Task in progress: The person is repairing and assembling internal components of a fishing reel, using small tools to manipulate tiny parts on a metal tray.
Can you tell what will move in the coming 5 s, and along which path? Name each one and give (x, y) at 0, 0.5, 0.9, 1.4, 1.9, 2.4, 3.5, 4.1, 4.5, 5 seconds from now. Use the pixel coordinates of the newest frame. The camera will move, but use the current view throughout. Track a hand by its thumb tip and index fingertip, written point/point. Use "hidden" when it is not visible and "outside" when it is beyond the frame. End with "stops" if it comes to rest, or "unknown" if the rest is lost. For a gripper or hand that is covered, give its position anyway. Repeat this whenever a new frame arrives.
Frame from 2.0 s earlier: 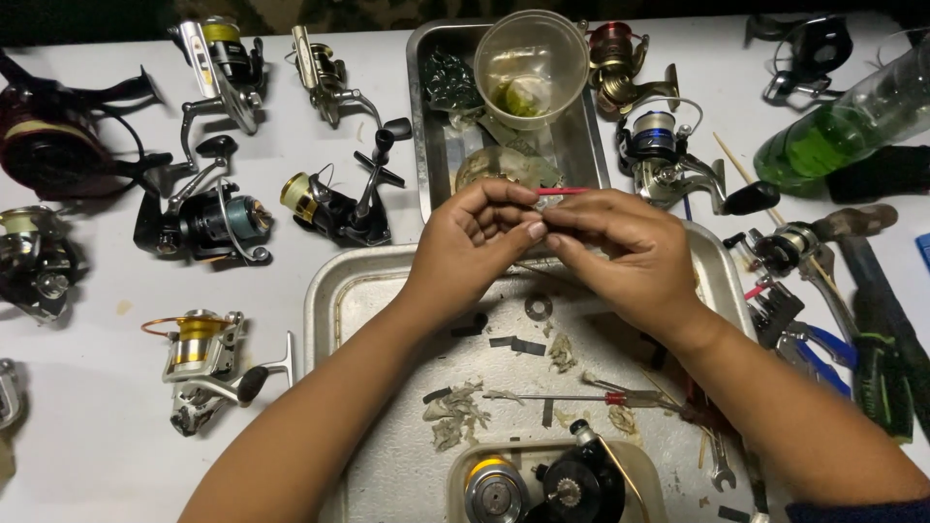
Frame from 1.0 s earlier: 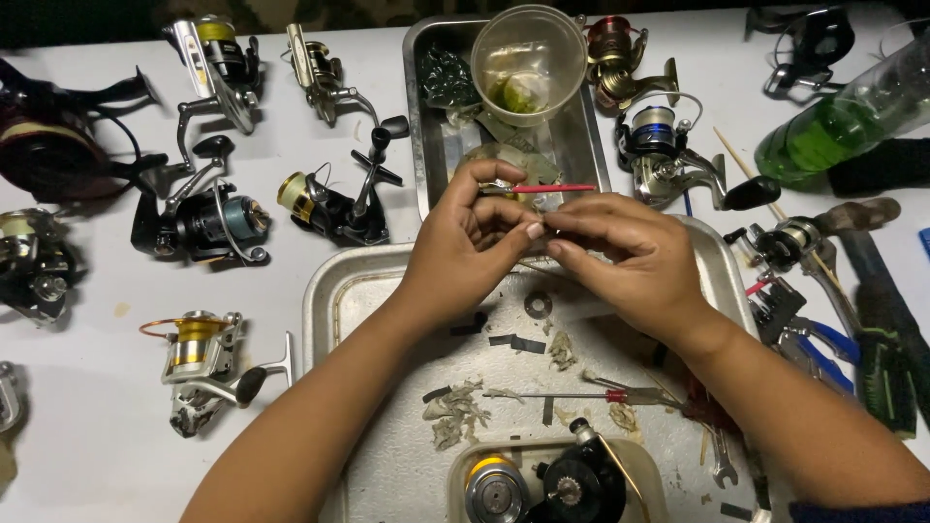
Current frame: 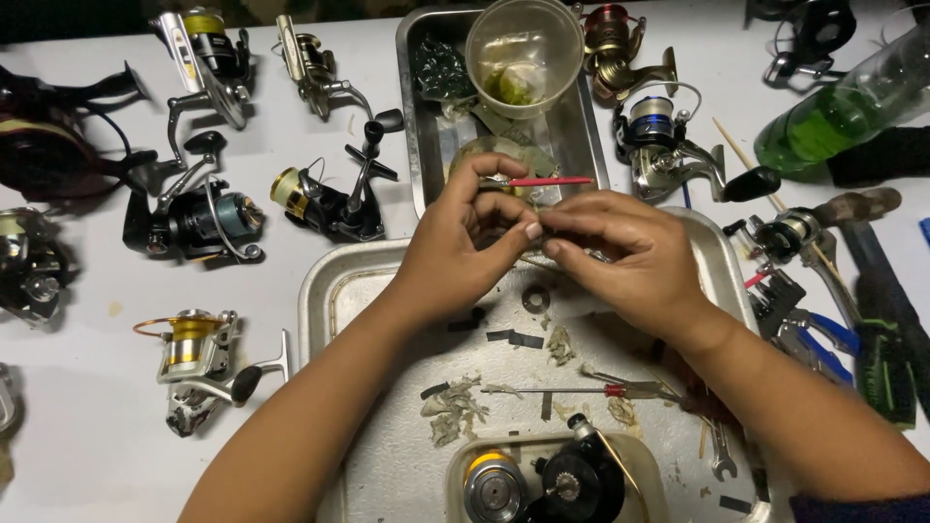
left hand: (534, 228)/(522, 171) (537, 233)/(528, 175) (535, 233)/(523, 173) (538, 234)/(522, 168) (537, 235)/(522, 163) (539, 232)/(523, 162) (535, 227)/(529, 194) (533, 231)/(527, 187) (532, 228)/(520, 175) (536, 231)/(522, 176)
right hand: (545, 246)/(547, 217) (550, 242)/(551, 215) (545, 244)/(545, 217) (548, 245)/(549, 218) (549, 245)/(550, 218) (564, 226)/(565, 198) (559, 235)/(561, 207) (549, 240)/(552, 212) (562, 228)/(568, 198) (550, 238)/(553, 211)

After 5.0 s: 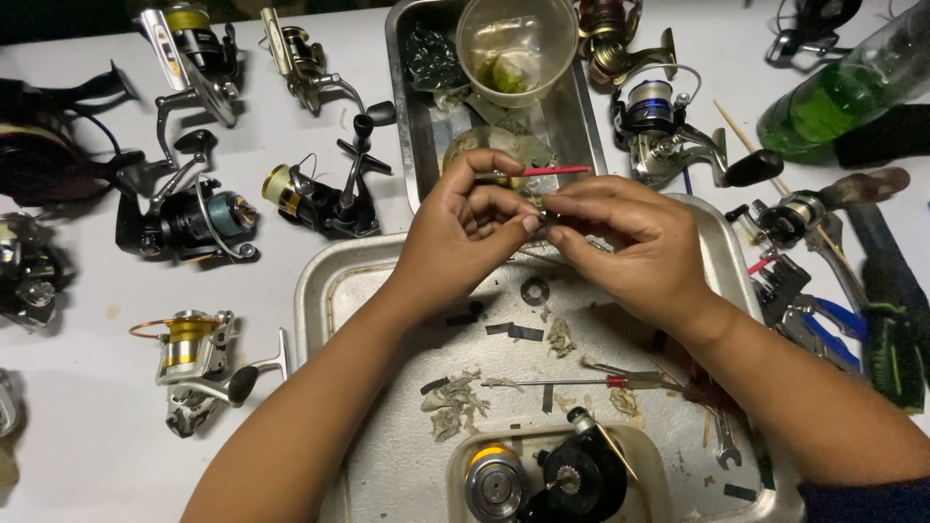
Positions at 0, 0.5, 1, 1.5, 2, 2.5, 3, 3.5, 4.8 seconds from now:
tiny metal reel part: (543, 219) (543, 218) (544, 225) (541, 226) (537, 219) (523, 209) (537, 206) (545, 204) (545, 206)
left hand: (534, 222)/(518, 166) (536, 225)/(522, 166) (535, 231)/(517, 157) (531, 230)/(517, 158) (530, 224)/(516, 154) (514, 200)/(527, 185) (527, 204)/(537, 184) (544, 214)/(546, 190) (534, 211)/(537, 197)
right hand: (548, 229)/(551, 201) (547, 230)/(549, 204) (544, 241)/(546, 212) (543, 240)/(544, 211) (545, 237)/(544, 215) (563, 213)/(564, 188) (564, 217)/(564, 190) (557, 226)/(559, 200) (558, 224)/(558, 198)

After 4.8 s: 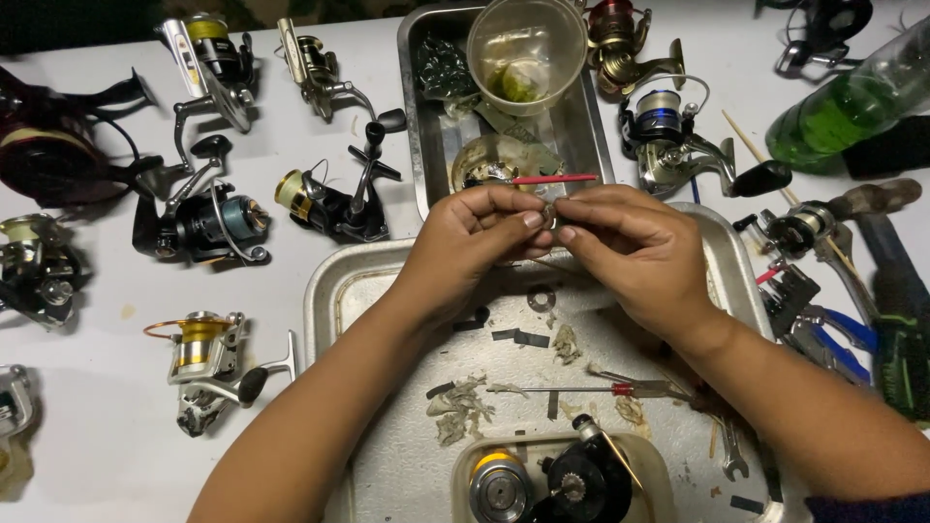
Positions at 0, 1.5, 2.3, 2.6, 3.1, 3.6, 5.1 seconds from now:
left hand: (539, 220)/(542, 205) (548, 233)/(534, 174) (548, 236)/(531, 168) (546, 231)/(526, 163) (547, 231)/(529, 161) (546, 231)/(525, 158) (551, 236)/(530, 159)

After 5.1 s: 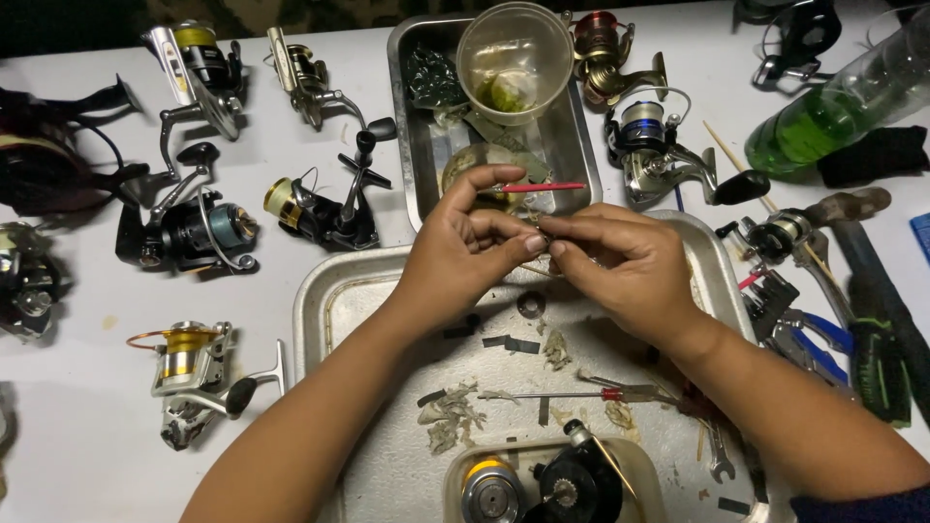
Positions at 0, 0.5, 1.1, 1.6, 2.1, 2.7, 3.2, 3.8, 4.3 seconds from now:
right hand: (551, 246)/(544, 224) (554, 248)/(546, 223) (554, 246)/(547, 221) (553, 244)/(549, 221) (548, 242)/(544, 223) (544, 247)/(540, 225) (564, 235)/(561, 205) (557, 236)/(557, 226) (562, 225)/(562, 222)

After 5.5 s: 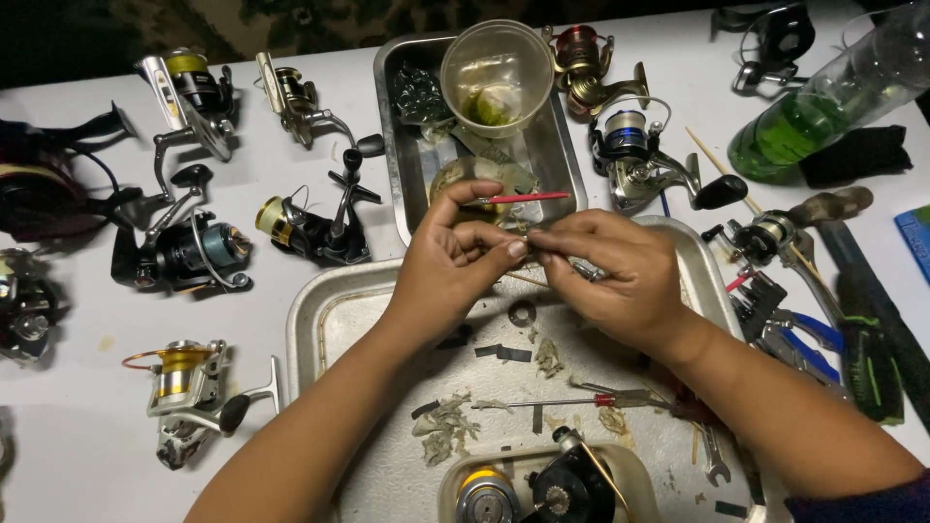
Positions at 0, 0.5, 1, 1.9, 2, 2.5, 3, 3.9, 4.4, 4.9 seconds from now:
left hand: (523, 251)/(499, 188) (527, 254)/(504, 190) (527, 248)/(504, 185) (523, 250)/(508, 190) (520, 244)/(502, 184) (518, 242)/(495, 189) (515, 240)/(493, 187) (509, 239)/(489, 192) (518, 244)/(516, 203) (509, 235)/(521, 219)
right hand: (540, 252)/(531, 242) (543, 250)/(534, 243) (542, 249)/(531, 240) (540, 249)/(532, 238) (542, 251)/(531, 241) (541, 249)/(531, 241) (539, 250)/(531, 243) (562, 233)/(552, 220) (542, 243)/(534, 232) (552, 237)/(544, 229)

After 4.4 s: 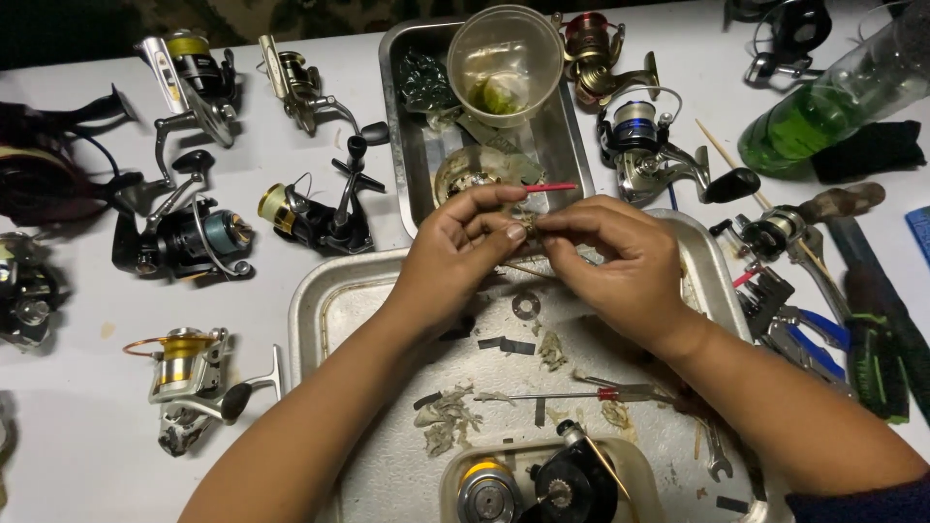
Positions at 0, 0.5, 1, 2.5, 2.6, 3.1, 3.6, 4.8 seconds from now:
tiny metal reel part: (529, 227) (527, 223) (529, 229) (538, 233) (535, 231) (535, 231) (541, 230) (546, 240)
left hand: (523, 236)/(520, 194) (513, 227)/(525, 211) (521, 230)/(526, 210) (530, 232)/(536, 226) (528, 231)/(534, 225) (528, 231)/(537, 226) (532, 236)/(535, 227) (535, 241)/(541, 233)
right hand: (546, 235)/(538, 224) (557, 229)/(549, 221) (548, 235)/(541, 229) (549, 227)/(545, 223) (541, 236)/(538, 231) (545, 235)/(541, 228) (552, 242)/(554, 231) (559, 234)/(559, 225)

